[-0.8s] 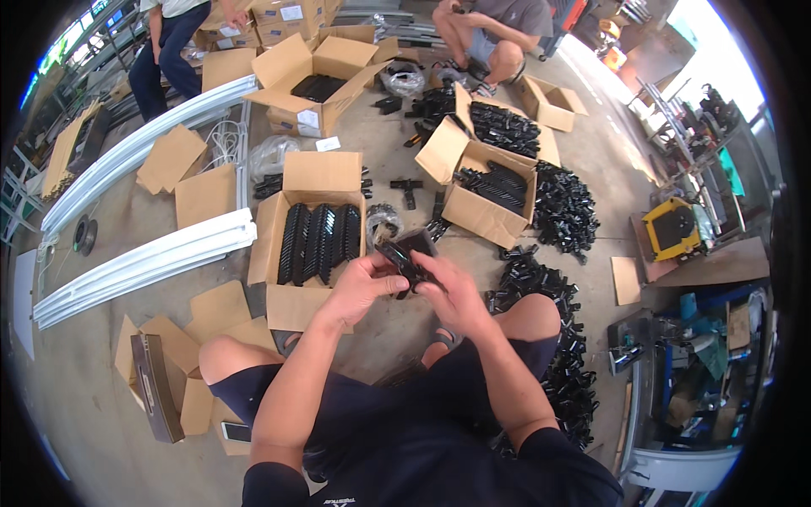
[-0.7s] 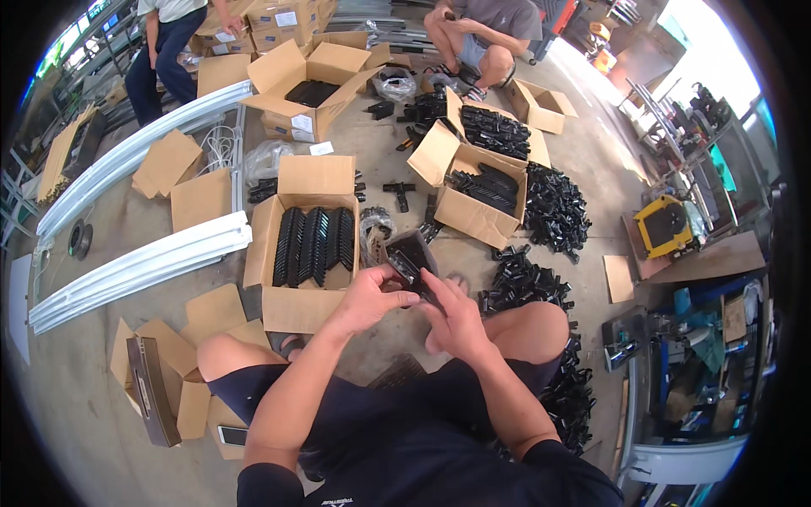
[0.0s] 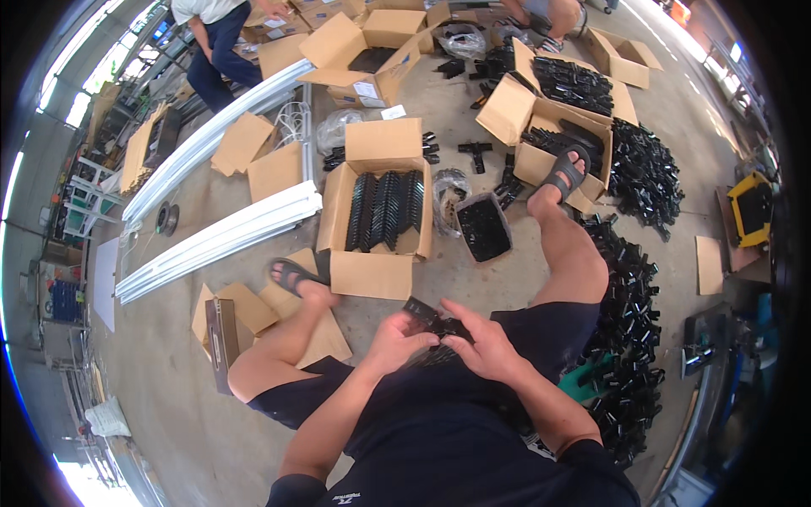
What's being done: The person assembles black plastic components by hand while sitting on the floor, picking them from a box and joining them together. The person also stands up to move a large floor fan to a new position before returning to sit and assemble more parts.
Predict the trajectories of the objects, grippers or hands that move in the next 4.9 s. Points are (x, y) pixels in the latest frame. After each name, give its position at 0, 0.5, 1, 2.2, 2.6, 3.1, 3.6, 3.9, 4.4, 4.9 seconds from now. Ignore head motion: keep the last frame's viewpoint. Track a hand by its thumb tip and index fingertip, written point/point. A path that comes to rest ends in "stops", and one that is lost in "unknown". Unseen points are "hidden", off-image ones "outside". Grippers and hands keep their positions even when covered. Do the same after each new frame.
black T-shaped connector half: (437, 323) (414, 290) (393, 266) (387, 277) (388, 280) (384, 311) (376, 337) (393, 295) (399, 298) (403, 299)
black T-shaped connector half: (475, 152) (475, 152) (473, 151) (373, 270) (374, 273) (364, 299) (351, 321) (375, 288) (381, 289) (387, 291)
left hand: (434, 337)/(436, 309) (407, 298)/(413, 275) (380, 264)/(394, 262) (378, 278)/(385, 264) (380, 284)/(386, 267) (371, 314)/(394, 299) (375, 338)/(399, 320) (400, 308)/(394, 281) (402, 312)/(402, 287) (408, 312)/(412, 292)
right hand: (447, 341)/(448, 300) (458, 271)/(463, 247) (478, 167)/(493, 158) (417, 287)/(395, 264) (418, 296)/(394, 270) (385, 288)/(382, 273) (375, 331)/(371, 310) (401, 303)/(397, 276) (400, 308)/(398, 281) (402, 307)/(404, 284)

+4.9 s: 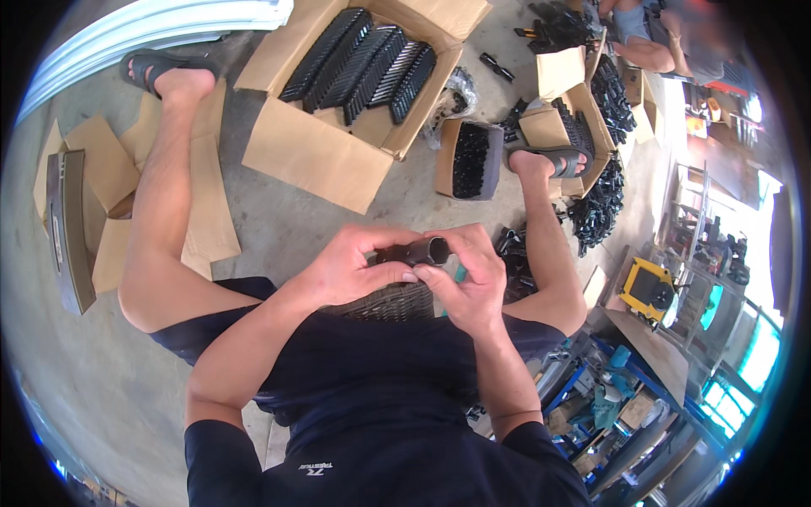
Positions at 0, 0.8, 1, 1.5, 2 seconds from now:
black T-shaped connector half: (412, 255) (400, 236) (396, 231) (399, 234) (394, 230)
black T-shaped connector half: (416, 250) (400, 227) stops
small black screw: hidden hidden hidden (446, 211) (410, 237)
left hand: (411, 274)/(424, 245) (401, 237)/(411, 223) (401, 234)/(406, 220) (412, 243)/(409, 222) (392, 247)/(390, 221)
right hand: (415, 271)/(432, 239) (473, 143)/(476, 141) (468, 141)/(474, 137) (452, 200)/(450, 192) (417, 244)/(420, 232)

